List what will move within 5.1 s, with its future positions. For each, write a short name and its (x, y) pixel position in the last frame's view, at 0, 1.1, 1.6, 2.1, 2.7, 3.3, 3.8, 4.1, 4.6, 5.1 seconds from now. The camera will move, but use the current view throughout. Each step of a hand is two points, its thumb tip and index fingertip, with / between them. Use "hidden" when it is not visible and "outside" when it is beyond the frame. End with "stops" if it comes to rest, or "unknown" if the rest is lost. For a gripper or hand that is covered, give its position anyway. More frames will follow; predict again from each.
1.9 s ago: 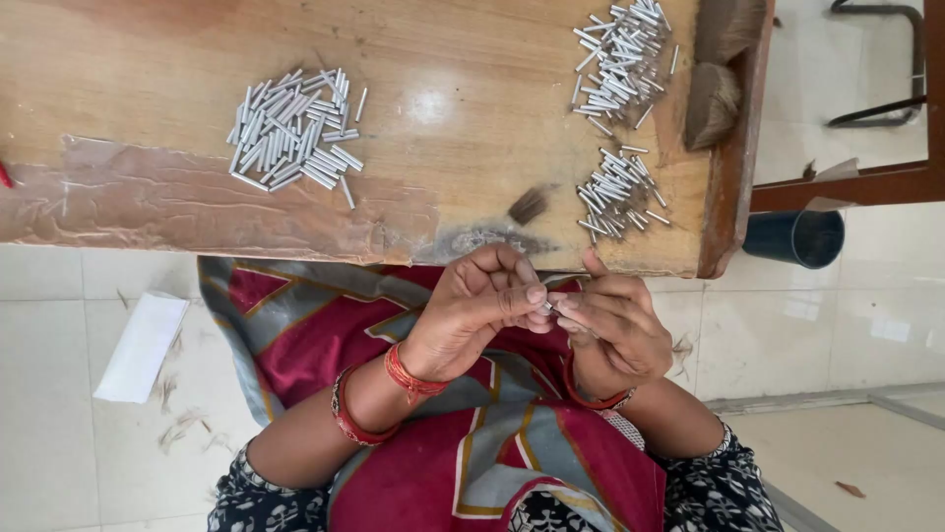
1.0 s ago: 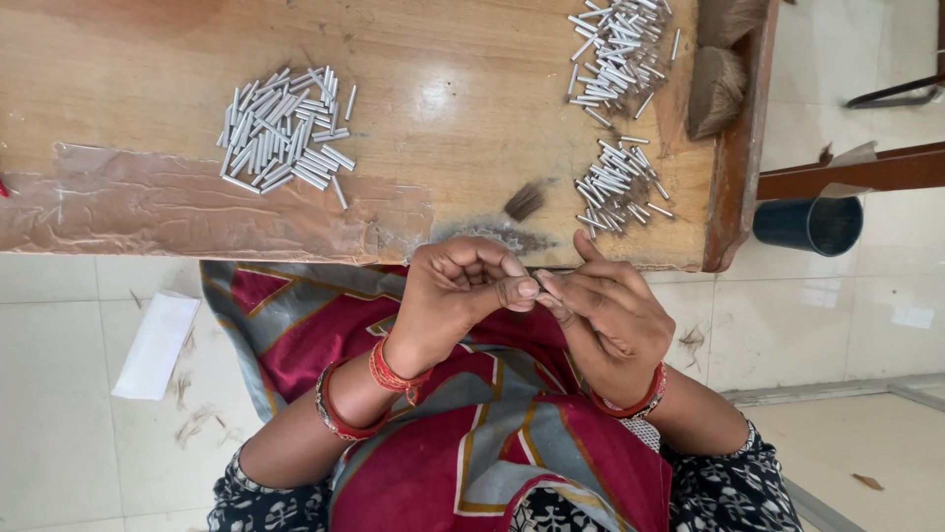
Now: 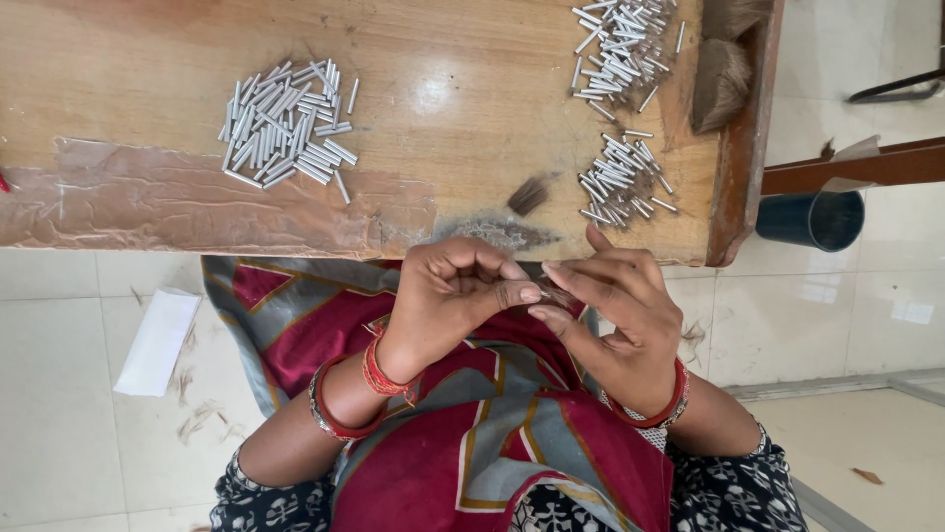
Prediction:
small brown bristle tuft: (527, 195) (527, 195) (536, 216) (545, 235) (541, 216) (537, 195) stops
small silver metal ferrule: (542, 293) (544, 297) (596, 223) hidden hidden hidden hidden hidden hidden hidden
left hand: (525, 290)/(514, 280) (532, 292)/(530, 289) (526, 203)/(539, 191) (542, 220)/(554, 193) (543, 217)/(550, 190) (495, 228)/(483, 207) (524, 282)/(529, 268) (538, 294)/(538, 289) (379, 205)/(377, 199) (311, 187)/(315, 165)
right hand: (541, 309)/(550, 268) (555, 308)/(550, 286) (603, 263)/(561, 246) (575, 261)/(560, 252) (571, 265)/(557, 258) (555, 273)/(546, 254) (559, 285)/(554, 275) (573, 298)/(555, 271) (573, 278)/(567, 261) (567, 278)/(560, 264)

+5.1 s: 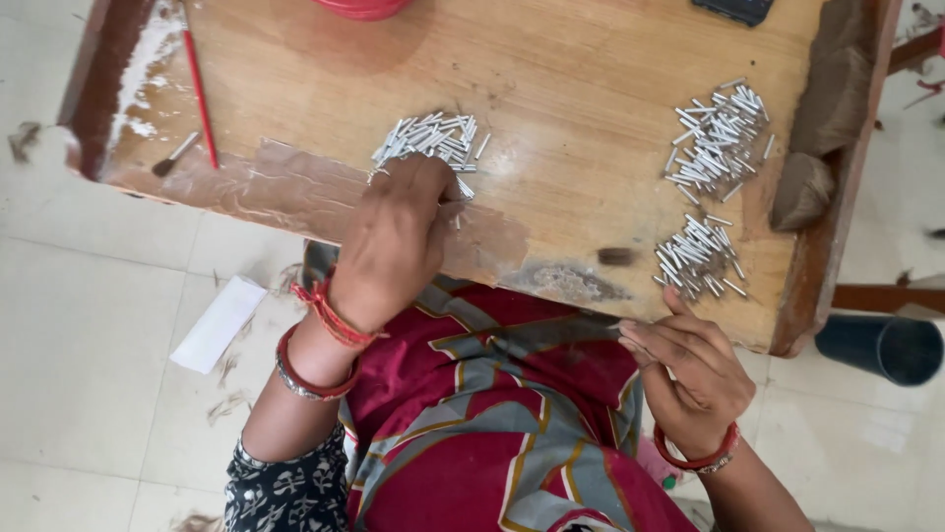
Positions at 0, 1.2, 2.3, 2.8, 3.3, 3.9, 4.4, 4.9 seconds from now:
small brown bristle tuft: (614, 257) (614, 257) (614, 257) (614, 257) (614, 257) (614, 257) (614, 257) (621, 284)
small silver metal ferrule: hidden (616, 332) (615, 336) (593, 322) (610, 339) (608, 346) (609, 330) (671, 304)
left hand: (437, 212)/(448, 196) (600, 320)/(594, 307) (600, 330)/(595, 321) (575, 316)/(570, 308) (591, 327)/(583, 324) (594, 336)/(593, 331) (597, 326)/(592, 324) (615, 274)/(628, 270)
right hand: (633, 333)/(631, 317) (626, 339)/(630, 318) (611, 347)/(626, 322) (634, 343)/(645, 337) (622, 350)/(624, 328) (618, 355)/(619, 330) (618, 345)/(613, 323) (656, 337)/(626, 315)

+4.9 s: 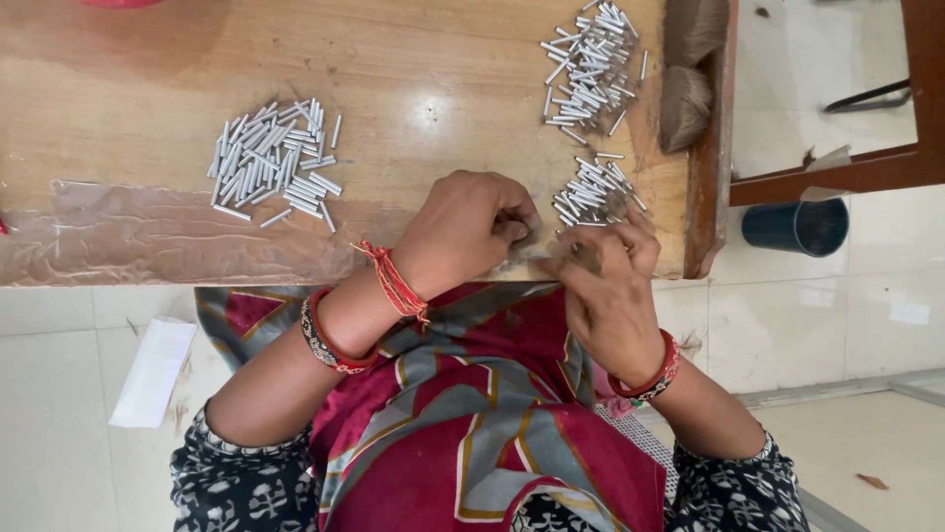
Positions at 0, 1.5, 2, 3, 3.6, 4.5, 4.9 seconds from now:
small brown bristle tuft: (523, 236) (507, 200) stops
left hand: (515, 226)/(528, 219) (478, 245)/(469, 228) (509, 293)/(510, 285) (479, 227)/(477, 200) (509, 227)/(511, 215) (487, 268)/(480, 252) (506, 296)/(505, 289)
right hand: (573, 280)/(537, 267) (538, 274)/(524, 257) (534, 297)/(529, 286) (545, 287)/(546, 262) (539, 266)/(527, 248) (526, 284)/(521, 268) (533, 297)/(526, 287)

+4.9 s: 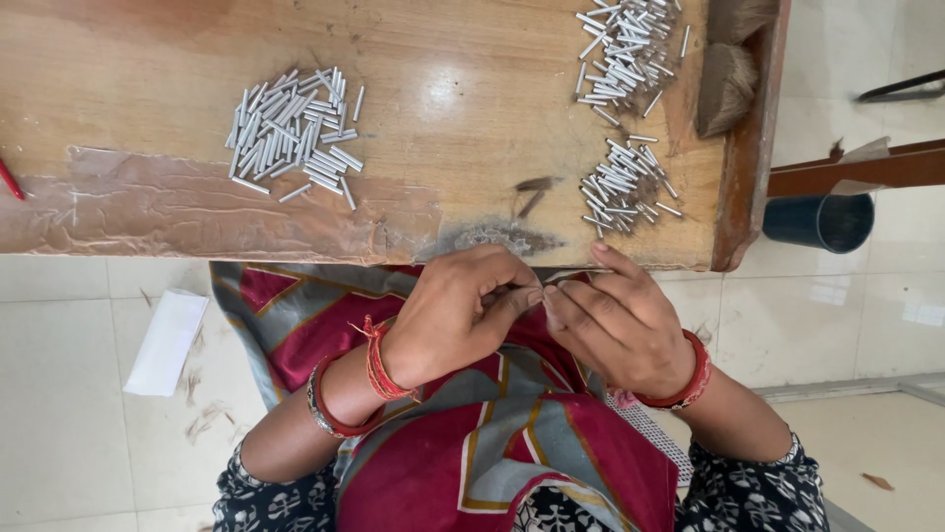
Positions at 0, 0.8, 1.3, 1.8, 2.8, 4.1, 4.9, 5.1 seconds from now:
left hand: (528, 297)/(527, 289) (462, 260)/(462, 246) (382, 220)/(382, 190) (532, 287)/(529, 275) (528, 292)/(524, 281) (534, 294)/(524, 277) (542, 289)/(532, 288) (536, 285)/(531, 290)
right hand: (555, 298)/(550, 289) (573, 289)/(564, 278) (573, 294)/(559, 282) (564, 308)/(570, 295) (553, 305)/(550, 278) (572, 298)/(582, 277) (566, 302)/(553, 288) (576, 307)/(564, 294)

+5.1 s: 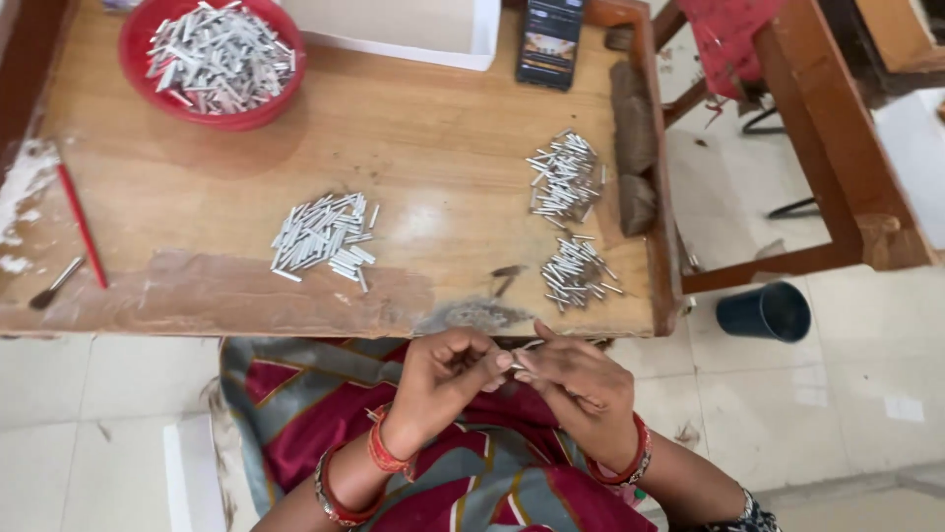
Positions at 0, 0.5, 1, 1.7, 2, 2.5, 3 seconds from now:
small brown bristle tuft: (506, 276) (506, 276) (506, 276) (497, 302) (506, 330) stops
small silver metal ferrule: (515, 365) (519, 376) (571, 316) hidden hidden hidden hidden
left hand: (503, 358)/(499, 363) (506, 371)/(503, 371) (487, 342)/(473, 298) (491, 368)/(481, 303) (479, 342)/(434, 289) (499, 360)/(493, 290) (455, 355)/(442, 291)
right hand: (535, 373)/(524, 360) (536, 384)/(530, 370) (587, 331)/(583, 317) (518, 311)/(510, 298) (525, 340)/(517, 322) (585, 387)/(551, 288) (531, 342)/(522, 320)

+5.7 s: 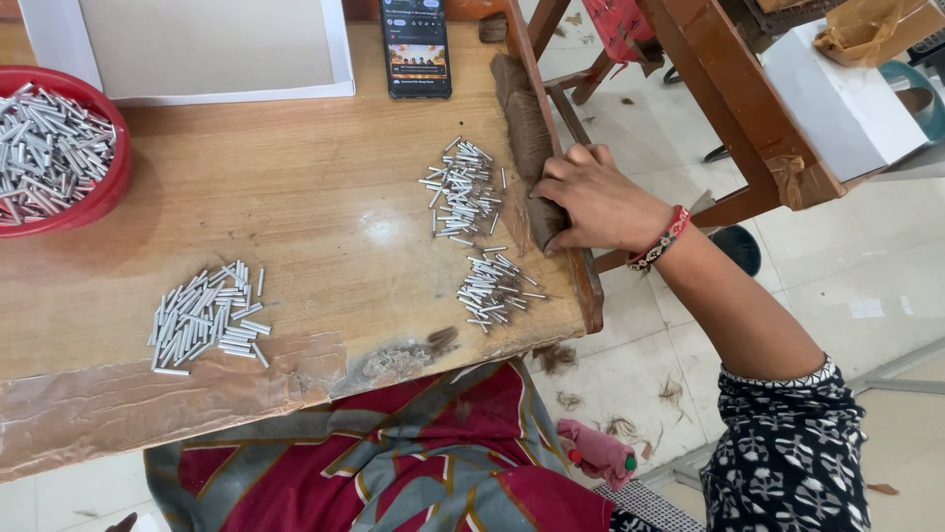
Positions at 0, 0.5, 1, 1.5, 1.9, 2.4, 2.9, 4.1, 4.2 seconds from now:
large brown bristle bundle: (545, 222) (548, 223) (551, 221) (552, 212) (410, 282) (375, 308) (386, 299) (403, 320) (404, 322)
right hand: (553, 259)/(540, 196) (558, 259)/(527, 190) (563, 240)/(536, 213) (558, 231)/(547, 208) (429, 295)/(420, 268) (406, 306)/(420, 269) (444, 279)/(428, 268) (449, 343)/(402, 269) (447, 344)/(403, 274)

